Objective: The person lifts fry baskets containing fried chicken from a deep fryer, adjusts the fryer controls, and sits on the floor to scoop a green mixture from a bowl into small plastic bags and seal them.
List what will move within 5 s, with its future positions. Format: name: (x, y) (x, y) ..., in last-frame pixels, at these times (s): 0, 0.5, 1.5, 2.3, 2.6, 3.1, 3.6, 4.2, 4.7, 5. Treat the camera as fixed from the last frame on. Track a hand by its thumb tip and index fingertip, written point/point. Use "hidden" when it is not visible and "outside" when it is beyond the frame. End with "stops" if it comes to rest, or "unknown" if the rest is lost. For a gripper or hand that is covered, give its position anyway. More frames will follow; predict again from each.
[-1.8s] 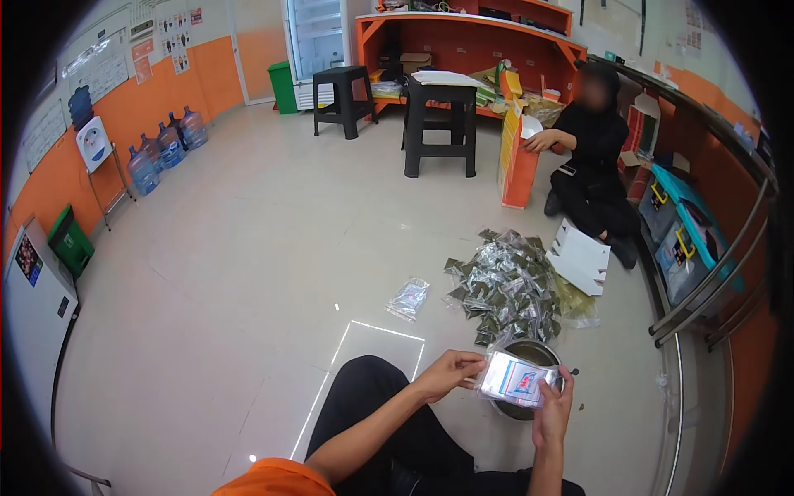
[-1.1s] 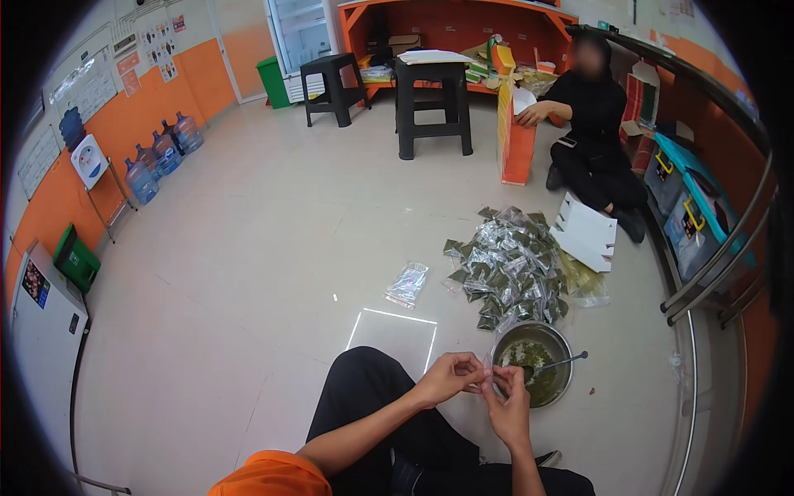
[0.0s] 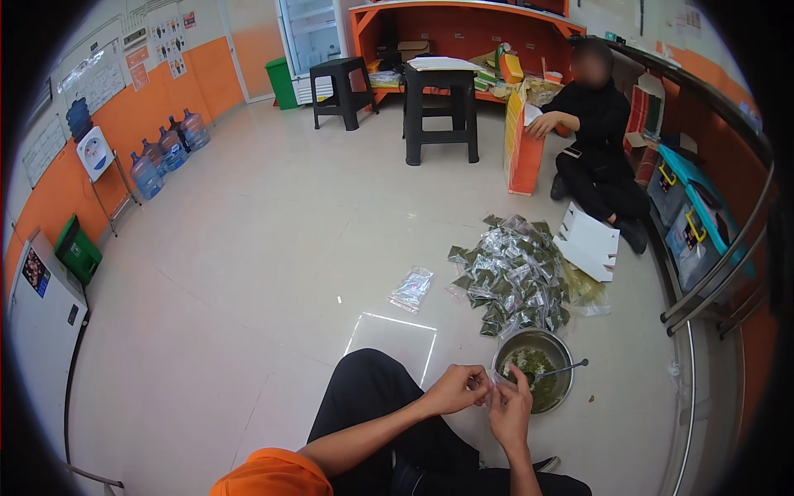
labelled pack of small zip bags: (493, 388) (491, 391) (467, 337) (451, 380) (451, 380) (450, 374) (459, 354) stops
small clear zip bag: hidden hidden (570, 391) (490, 336) (433, 313) (419, 316) (428, 322) (439, 328) stops
left hand: (489, 386)/(486, 389) (489, 388)/(484, 390) (462, 331)/(456, 325) (480, 333)/(482, 331) (435, 312)/(429, 301) (423, 309)/(426, 302) (442, 313)/(463, 327) (456, 321)/(456, 321) stops
right hand: (493, 390)/(493, 384) (495, 393)/(494, 388) (583, 386)/(592, 387) (523, 382)/(527, 379) (472, 396)/(477, 388) (443, 391)/(444, 387) (478, 359)/(472, 352) (469, 373)/(468, 361) (463, 377)/(461, 363) (472, 368)/(473, 358)

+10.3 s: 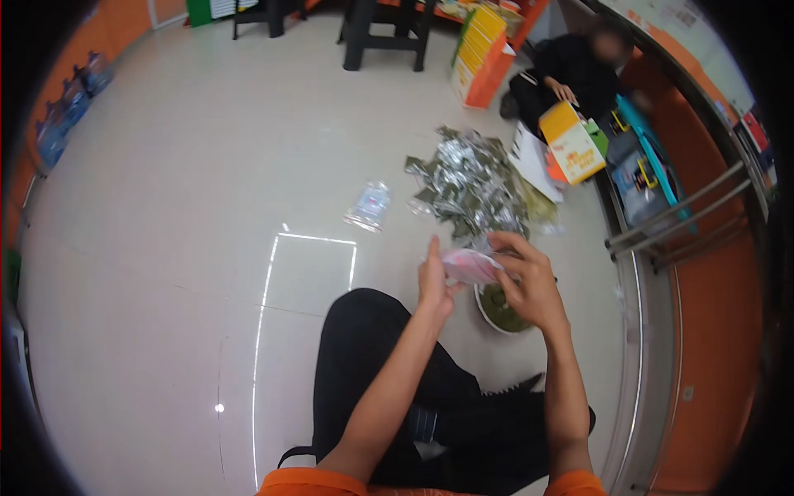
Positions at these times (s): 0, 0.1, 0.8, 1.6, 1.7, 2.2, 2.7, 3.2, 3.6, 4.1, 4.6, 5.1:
labelled pack of small zip bags: (470, 265) (468, 268) (470, 262) (462, 262) (462, 274) (447, 311) hidden hidden hidden hidden hidden hidden
small clear zip bag: hidden hidden hidden hidden (423, 251) (420, 246) (428, 197) (490, 253) (532, 310) (525, 328) (525, 321) (525, 321)
stack of clear zip bags with red strips: hidden hidden hidden (545, 230) (540, 235) (480, 296) (430, 292) (431, 298) stops
left hand: (434, 237)/(455, 248) (430, 240)/(453, 252) (429, 236)/(450, 248) (431, 245)/(435, 246) (437, 249)/(431, 242) (428, 243)/(416, 244) (432, 209)/(410, 193) (490, 263)/(489, 264) (520, 313)/(520, 308) (516, 321)/(517, 319) (521, 320)/(520, 320) (525, 317)/(519, 324)
right hand: (498, 271)/(490, 259) (499, 271)/(490, 262) (506, 254)/(501, 250) (567, 227)/(560, 227) (565, 230)/(556, 230) (500, 302)/(495, 300) (430, 319)/(431, 304) (493, 320)/(496, 309) (526, 329)/(534, 326) (530, 333)/(537, 328) (536, 333)/(531, 330) (536, 329)/(528, 334)

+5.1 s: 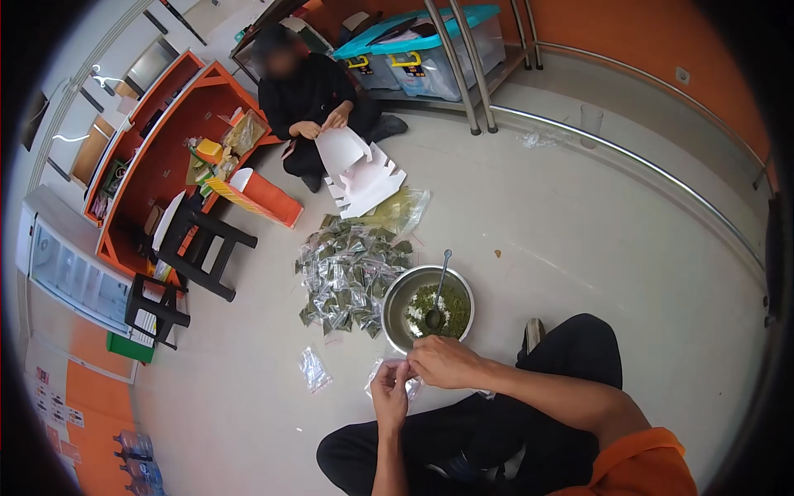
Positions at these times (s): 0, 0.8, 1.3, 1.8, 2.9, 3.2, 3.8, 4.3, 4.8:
left hand: (402, 361)/(410, 365) (406, 362)/(416, 368) (391, 359)/(405, 363) (401, 359)/(412, 365) (395, 363)/(389, 363) (411, 366)/(392, 361) (409, 364)/(406, 353) (411, 367)/(409, 365) (437, 386)/(422, 354)
right hand: (413, 363)/(422, 366) (406, 368)/(411, 364) (395, 363)/(396, 360) (402, 361)/(405, 359) (402, 369)/(403, 365) (412, 352)/(414, 349) (422, 371)/(419, 368) (426, 378)/(429, 372) (418, 382)/(412, 361)

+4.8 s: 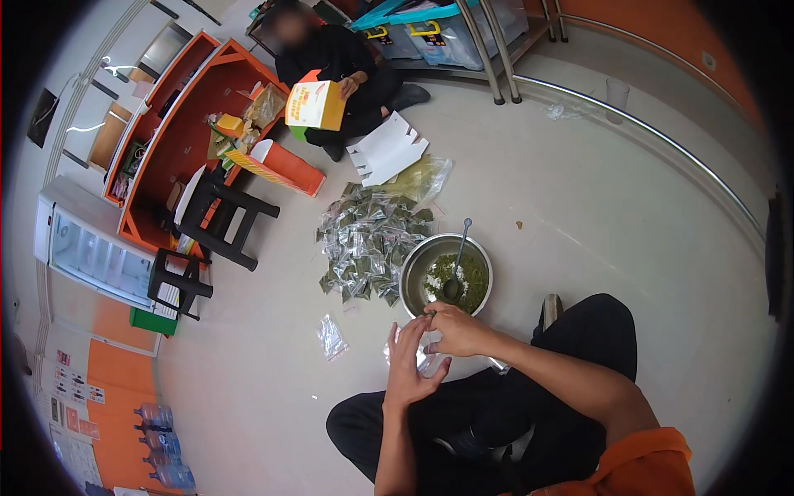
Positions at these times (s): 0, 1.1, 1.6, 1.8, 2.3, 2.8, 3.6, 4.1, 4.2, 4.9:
small clear zip bag: (427, 322) (394, 342) (390, 341) (392, 339) (430, 342) (427, 339) (430, 336) (438, 335) (438, 335) (434, 341)
steel bowl of green mixture: (445, 279) (444, 281) (467, 312) (465, 319) stops
left hand: (448, 357)/(434, 323) (406, 331)/(396, 330) (403, 329)/(393, 329) (405, 328)/(396, 328) (440, 344)/(428, 335) (437, 345)/(423, 332) (443, 346)/(429, 334) (445, 348)/(434, 332) (444, 348)/(433, 332) (440, 348)/(426, 339)
right hand: (430, 352)/(426, 330) (486, 271)/(487, 261) (498, 283)/(497, 268) (495, 288)/(496, 274) (465, 277)/(454, 257) (435, 338)/(439, 334) (411, 391)/(422, 382) (445, 353)/(451, 348) (448, 356)/(456, 347) (444, 334)/(450, 330)

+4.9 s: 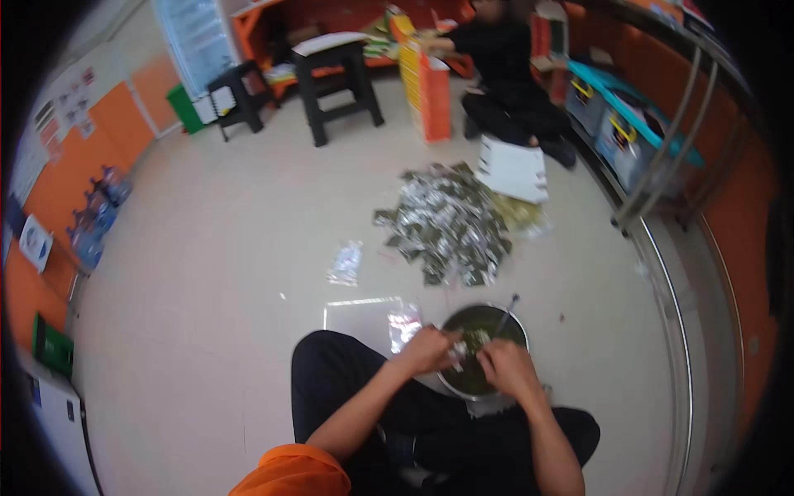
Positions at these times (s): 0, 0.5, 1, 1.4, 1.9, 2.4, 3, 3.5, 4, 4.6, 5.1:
small clear zip bag: (458, 350) (439, 335) (435, 332) (437, 328) (442, 317) (439, 317) (439, 317) (431, 319) (433, 320) (433, 322) (458, 323)
steel bowl of green mixture: (483, 351) (483, 351) (480, 350) (482, 350) (487, 327) stops
metal spoon: (502, 321) (497, 328) (511, 317) (508, 322) (505, 305) (516, 316) (506, 340) (510, 330) (515, 333) (517, 331) (509, 319)
left hand: (457, 359)/(453, 343) (456, 341)/(439, 333) (455, 338)/(439, 322) (458, 336)/(451, 336) (465, 322)/(453, 310) (461, 320)/(449, 307) (462, 320)/(448, 310) (452, 320)/(443, 320) (455, 320)/(445, 325) (455, 324)/(440, 327) (470, 333)/(462, 317)
right hand: (483, 354)/(486, 354) (495, 321)/(493, 312) (506, 325)/(508, 329) (511, 328)/(511, 330) (518, 314)/(518, 315) (530, 329)/(527, 328) (520, 349)/(512, 350) (529, 336)/(522, 337) (541, 337)/(531, 336) (540, 336)/(532, 335) (533, 324)/(529, 323)

